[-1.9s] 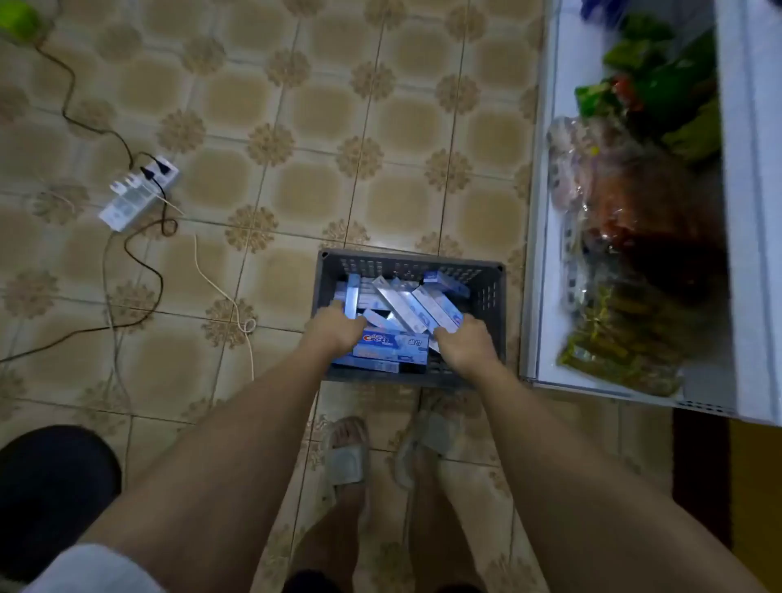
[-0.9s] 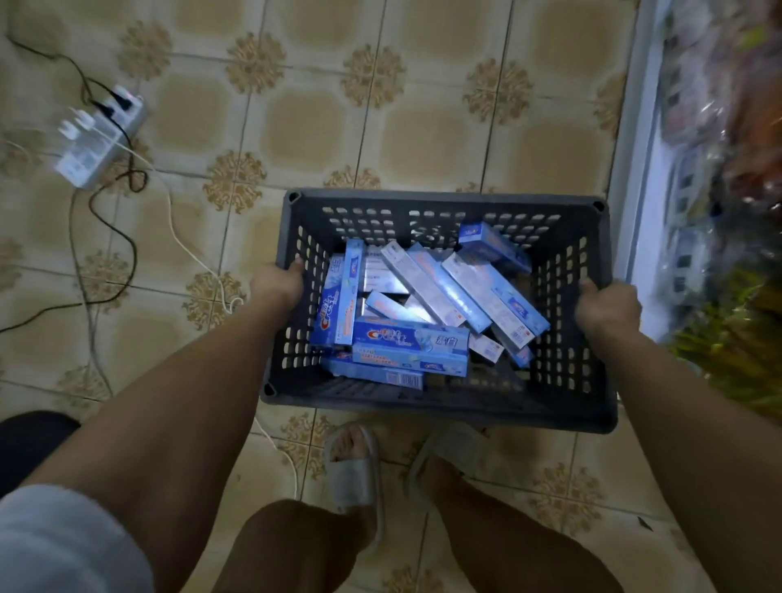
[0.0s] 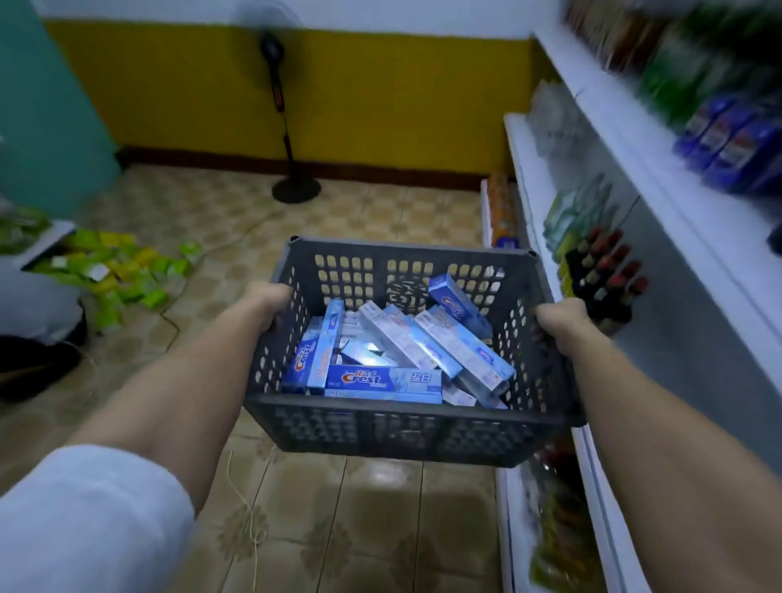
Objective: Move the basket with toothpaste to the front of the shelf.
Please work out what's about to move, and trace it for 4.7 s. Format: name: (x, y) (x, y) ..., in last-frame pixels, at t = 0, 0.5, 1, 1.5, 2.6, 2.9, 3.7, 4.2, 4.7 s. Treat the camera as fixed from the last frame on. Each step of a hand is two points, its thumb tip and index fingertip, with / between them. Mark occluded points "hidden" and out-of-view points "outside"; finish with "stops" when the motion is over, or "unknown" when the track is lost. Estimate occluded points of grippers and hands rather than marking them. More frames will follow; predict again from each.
dark gray plastic basket: (413, 348) (387, 268) (383, 201) (392, 141) (425, 99) (437, 108) (448, 184) (459, 217) (460, 217)
left hand: (284, 291)/(283, 297) (283, 211)/(281, 213) (304, 152)/(304, 159) (331, 104)/(329, 112) (396, 71)/(391, 79) (419, 82)/(413, 89) (453, 168)/(451, 166) (462, 197)/(461, 198) (468, 187)/(468, 188)
right hand: (539, 316)/(536, 318) (501, 227)/(499, 233) (472, 169)/(469, 176) (462, 110)/(462, 122) (473, 89)/(472, 98) (479, 105)/(478, 115) (458, 204)/(453, 203) (465, 237)/(462, 239) (473, 215)/(471, 219)

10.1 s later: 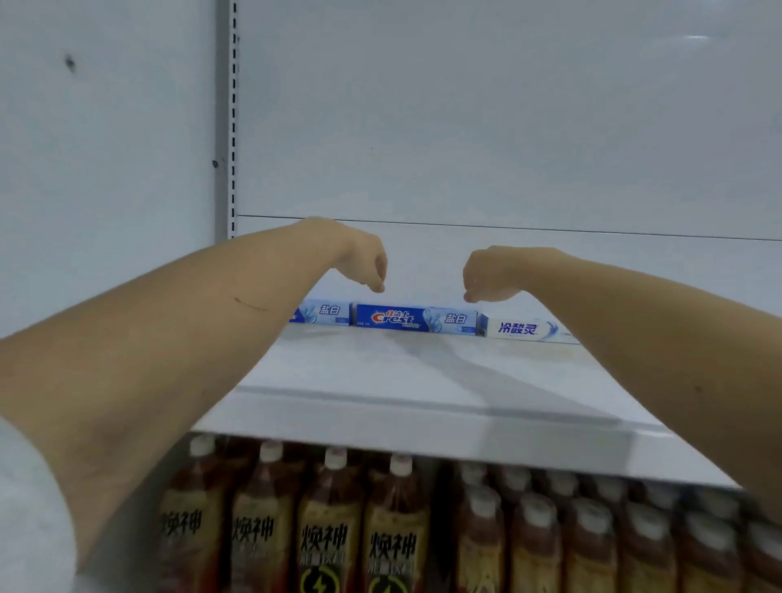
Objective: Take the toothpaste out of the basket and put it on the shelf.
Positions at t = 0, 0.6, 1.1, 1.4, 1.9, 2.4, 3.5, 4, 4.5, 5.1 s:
left hand: (382, 287)/(376, 284) (518, 312)/(442, 315) outside unknown
right hand: (465, 287)/(490, 291) (552, 302)/(559, 327) unknown

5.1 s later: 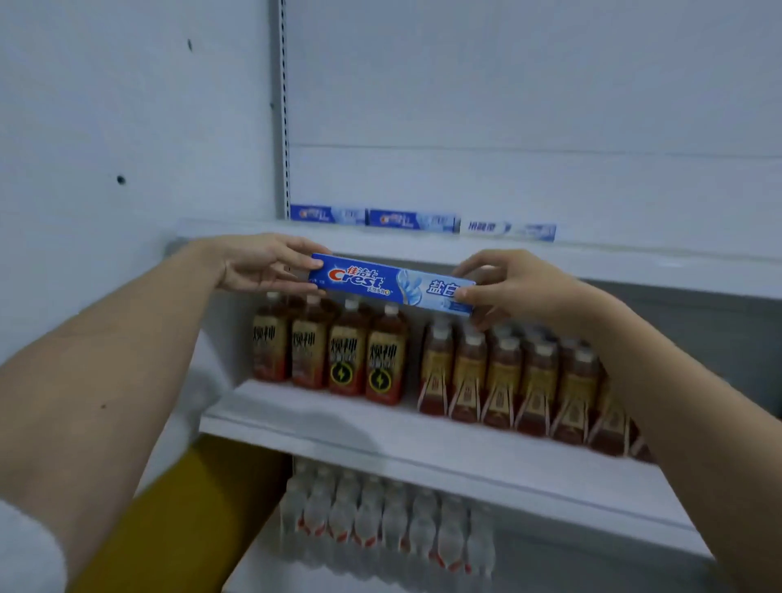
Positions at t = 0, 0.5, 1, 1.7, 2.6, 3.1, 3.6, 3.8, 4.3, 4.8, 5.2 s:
blue Crest toothpaste box: (392, 285) (355, 209) (320, 219) (323, 218) (318, 217) (318, 217) (318, 217) hidden hidden hidden hidden
left hand: (327, 269)/(332, 255) (301, 207)/(300, 194) (279, 215)/(282, 206) (292, 214)/(292, 200) (326, 195)/(310, 203) (322, 240)/(310, 246) (309, 405)/(300, 400) (325, 511)/(309, 495) outside outside outside
right hand: (456, 289)/(456, 278) (407, 206)/(410, 198) (357, 218)/(360, 212) (356, 213)/(368, 213) (358, 181)/(376, 194) (345, 219)/(357, 224) (313, 398)/(335, 386) (336, 516)/(359, 488) outside outside outside

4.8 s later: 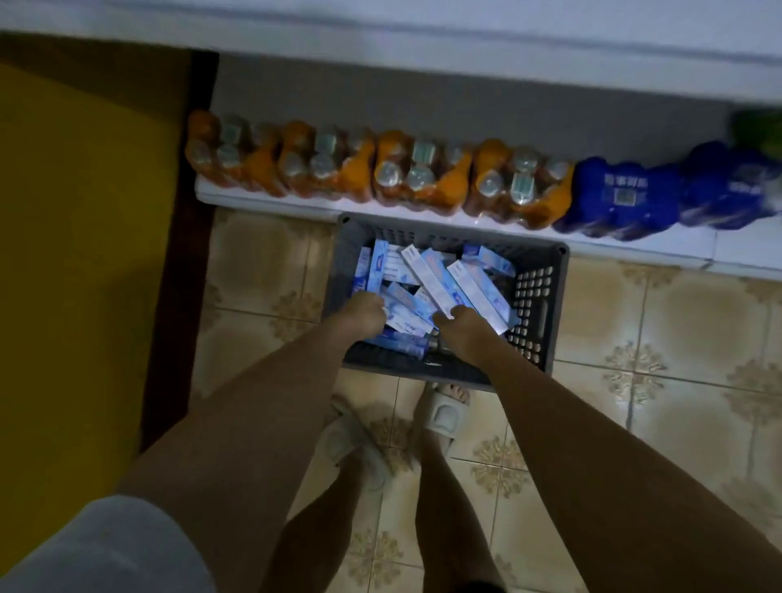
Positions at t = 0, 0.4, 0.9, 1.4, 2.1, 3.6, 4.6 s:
blue Crest toothpaste box: (393, 342) (398, 340) (399, 340) (421, 334) hidden hidden hidden
left hand: (375, 316)/(378, 319) (392, 346)/(395, 342) (388, 341)/(394, 336) (397, 359)/(395, 303) unknown
right hand: (439, 318)/(449, 327) (422, 352)/(428, 346) (414, 352)/(419, 338) (477, 339)/(466, 313) unknown

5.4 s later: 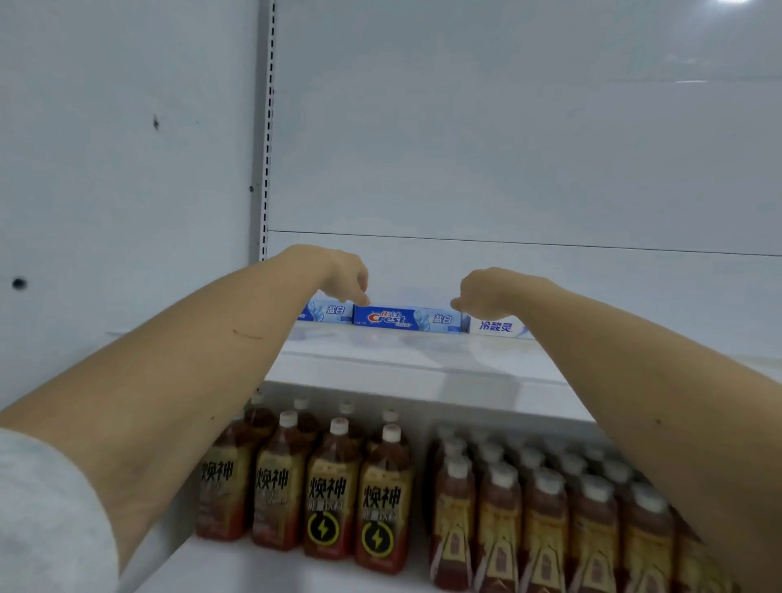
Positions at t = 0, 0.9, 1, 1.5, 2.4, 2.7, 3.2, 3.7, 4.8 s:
left hand: (371, 302)/(360, 292) (449, 490)/(414, 463) (441, 580)/(412, 538) outside outside outside outside outside outside
right hand: (458, 299)/(476, 308) (462, 496)/(474, 435) outside/(476, 519) outside outside outside outside outside outside

